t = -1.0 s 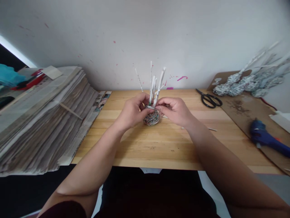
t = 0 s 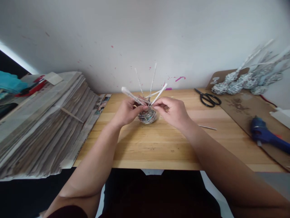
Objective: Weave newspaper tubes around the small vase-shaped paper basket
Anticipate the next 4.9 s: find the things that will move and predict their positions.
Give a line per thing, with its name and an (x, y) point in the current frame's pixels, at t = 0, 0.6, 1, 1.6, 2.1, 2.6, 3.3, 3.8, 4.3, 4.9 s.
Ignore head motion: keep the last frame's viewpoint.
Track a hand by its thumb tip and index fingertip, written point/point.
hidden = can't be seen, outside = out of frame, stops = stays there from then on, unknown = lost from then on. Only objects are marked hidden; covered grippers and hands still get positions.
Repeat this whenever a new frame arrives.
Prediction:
left hand: (149, 107)/(146, 108) (150, 111)/(148, 108) (152, 111)/(151, 111) (150, 109)/(149, 109) (152, 109)/(152, 109) (151, 111)/(150, 109) (151, 110)/(151, 109) (155, 109)/(150, 108) (156, 107)/(148, 108) (153, 108)/(150, 110)
right hand: (155, 107)/(153, 107) (152, 109)/(150, 109) (155, 105)/(154, 105) (154, 104)/(157, 103) (152, 110)/(151, 109) (151, 107)/(151, 106) (151, 105)/(152, 105) (150, 104)/(151, 105) (151, 104)/(151, 101) (164, 95)/(171, 92)

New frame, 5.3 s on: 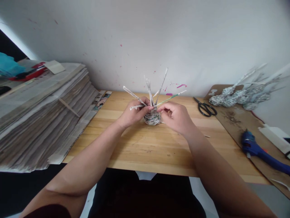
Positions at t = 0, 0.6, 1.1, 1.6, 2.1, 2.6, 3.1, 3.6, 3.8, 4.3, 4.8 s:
small woven newspaper vase with protruding tubes: (152, 116) (150, 120) (150, 118) (151, 119) (152, 119) (151, 120) (150, 121) (150, 121) (150, 122) stops
left hand: (156, 107)/(150, 110) (154, 109)/(149, 111) (152, 106)/(148, 108) (157, 107)/(151, 108) (156, 108)/(152, 108) (158, 109)/(152, 109) (158, 111)/(150, 111) (157, 110)/(149, 111) (157, 110)/(151, 111) (144, 91)/(135, 93) (143, 106)/(142, 106)
right hand: (161, 113)/(157, 114) (155, 107)/(159, 108) (156, 107)/(156, 108) (159, 106)/(157, 106) (157, 106)/(156, 107) (157, 107)/(158, 110) (153, 109)/(156, 111) (152, 112)/(156, 113) (151, 112)/(157, 114) (153, 110)/(156, 112) (150, 111)/(155, 114)

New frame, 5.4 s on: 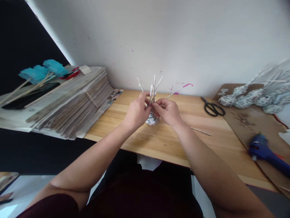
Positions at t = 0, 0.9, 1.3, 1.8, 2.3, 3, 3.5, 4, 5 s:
left hand: (148, 107)/(152, 95) (153, 106)/(150, 104) (154, 108)/(151, 103) (154, 107)/(152, 103) (155, 109)/(150, 105) (156, 107)/(153, 106) (154, 105)/(152, 105) stops
right hand: (151, 103)/(154, 108) (154, 105)/(158, 109) (156, 107)/(156, 107) (156, 104)/(151, 107) (156, 107)/(153, 107) (159, 106)/(154, 108) (162, 108)/(161, 110) (151, 104)/(154, 103) (158, 102)/(156, 103)

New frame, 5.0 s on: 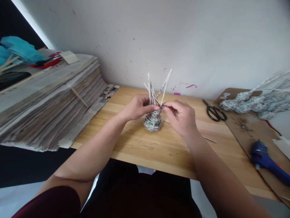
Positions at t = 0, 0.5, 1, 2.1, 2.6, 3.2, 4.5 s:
left hand: (162, 110)/(158, 108) (163, 105)/(159, 109) (164, 111)/(157, 110) (164, 108)/(157, 106) (163, 100)/(155, 96) (149, 106)/(156, 103) (155, 113)/(154, 110)
right hand: (165, 107)/(162, 108) (165, 109)/(162, 111) (160, 115)/(160, 114) (159, 113)/(160, 114) (158, 112)/(159, 113) (156, 112)/(156, 113) (157, 113)/(156, 112)

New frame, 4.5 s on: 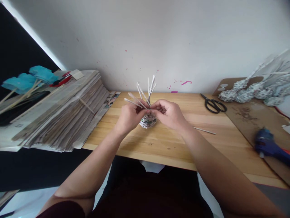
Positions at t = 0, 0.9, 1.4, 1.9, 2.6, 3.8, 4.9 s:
left hand: (150, 111)/(149, 108) (154, 109)/(151, 108) (153, 109)/(147, 107) (153, 108)/(148, 104) (156, 107)/(147, 103) (156, 101)/(151, 100) (154, 100)/(149, 102)
right hand: (151, 111)/(151, 110) (158, 104)/(159, 105) (153, 106)/(157, 106) (153, 105)/(156, 105) (155, 102)/(159, 102) (157, 105)/(157, 103) (154, 103)/(156, 104)

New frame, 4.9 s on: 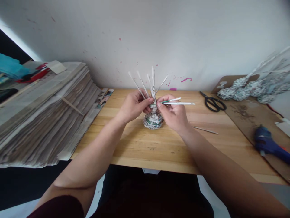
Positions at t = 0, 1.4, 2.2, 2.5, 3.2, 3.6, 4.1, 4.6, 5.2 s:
left hand: (155, 99)/(151, 101) (153, 103)/(153, 103) (153, 103)/(153, 103) (156, 108)/(156, 106) (154, 94)/(152, 96) (154, 108)/(154, 97) (159, 105)/(149, 104) (158, 102)/(151, 100) (152, 102)/(156, 96)
right hand: (157, 103)/(159, 104) (155, 105)/(160, 107) (158, 104)/(157, 105) (161, 105)/(159, 107) (158, 105)/(161, 109) (157, 106)/(159, 107) (157, 106)/(158, 107) (153, 110)/(157, 110) (156, 105)/(161, 108)

